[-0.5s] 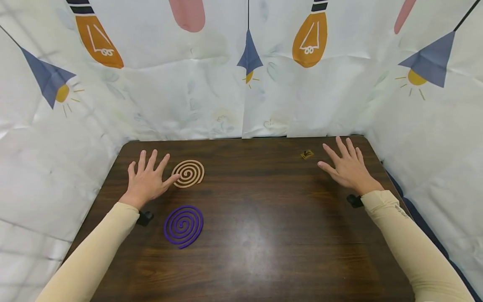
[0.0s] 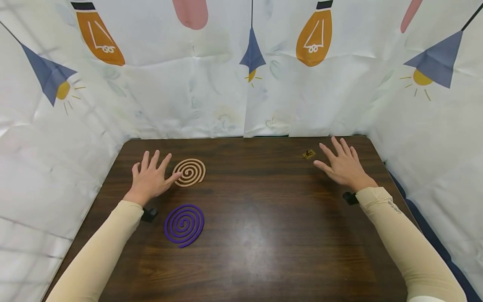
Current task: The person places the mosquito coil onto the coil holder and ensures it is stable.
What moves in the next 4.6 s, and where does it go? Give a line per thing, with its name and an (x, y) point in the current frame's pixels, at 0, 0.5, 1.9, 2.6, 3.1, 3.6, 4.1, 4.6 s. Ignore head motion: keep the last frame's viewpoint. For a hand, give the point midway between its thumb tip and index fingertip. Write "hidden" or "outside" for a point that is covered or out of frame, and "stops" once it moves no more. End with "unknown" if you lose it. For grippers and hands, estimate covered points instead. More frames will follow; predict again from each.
left hand: (165, 164) (167, 165) (173, 170) stops
right hand: (313, 153) (307, 155) (302, 159) (301, 159) (301, 160) (300, 161) (299, 163) (299, 165)

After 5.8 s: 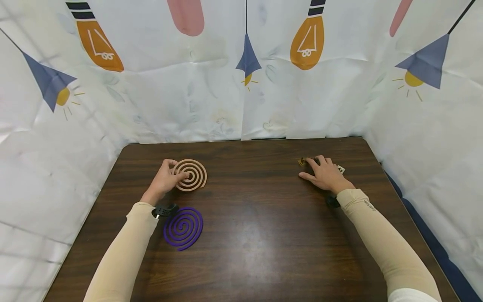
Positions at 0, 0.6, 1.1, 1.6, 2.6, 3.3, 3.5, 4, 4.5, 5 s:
tan spiral mosquito coil: (190, 175) (193, 174) (196, 172) (202, 171) (212, 169) (218, 168) (219, 168) (223, 167) (226, 167) (229, 167)
small dark brass coil holder: (302, 162) (301, 162) (300, 164) (299, 164) (295, 167) (290, 167) (288, 167) (285, 168) (281, 168) (279, 169)
left hand: (173, 168) (179, 169) (182, 168) (189, 166) (198, 162) (204, 162) (206, 161) (209, 162) (212, 162) (216, 161)
right hand: (298, 167) (297, 169) (296, 171) (295, 172) (289, 173) (284, 173) (283, 173) (279, 175) (276, 176) unknown

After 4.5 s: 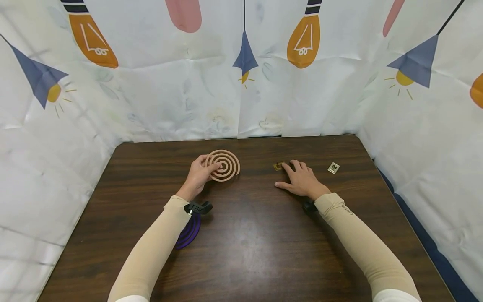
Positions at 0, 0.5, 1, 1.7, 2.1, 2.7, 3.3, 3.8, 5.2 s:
tan spiral mosquito coil: (223, 165) (226, 165) (229, 165) (233, 166) (237, 166) (238, 165) (239, 164) (241, 163) (253, 162)
small dark brass coil holder: (278, 166) (276, 167) (273, 167) (269, 168) (267, 168) (265, 167) (264, 167) (266, 167) (269, 167)
left hand: (209, 160) (213, 159) (216, 160) (221, 161) (224, 160) (226, 160) (226, 157) (228, 157) (241, 156)

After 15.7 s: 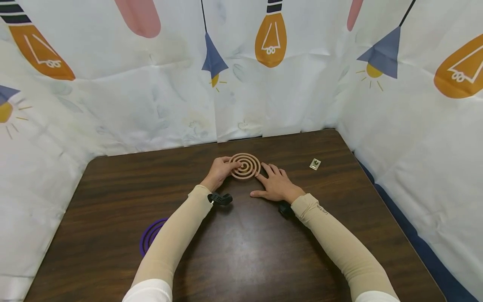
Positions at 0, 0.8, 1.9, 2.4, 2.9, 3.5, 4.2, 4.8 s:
left hand: (232, 161) (229, 162) (206, 166) (193, 173) (184, 180) (168, 197) (149, 224) (142, 234)
right hand: (245, 184) (251, 181) (276, 166) (296, 162) (305, 163) unknown

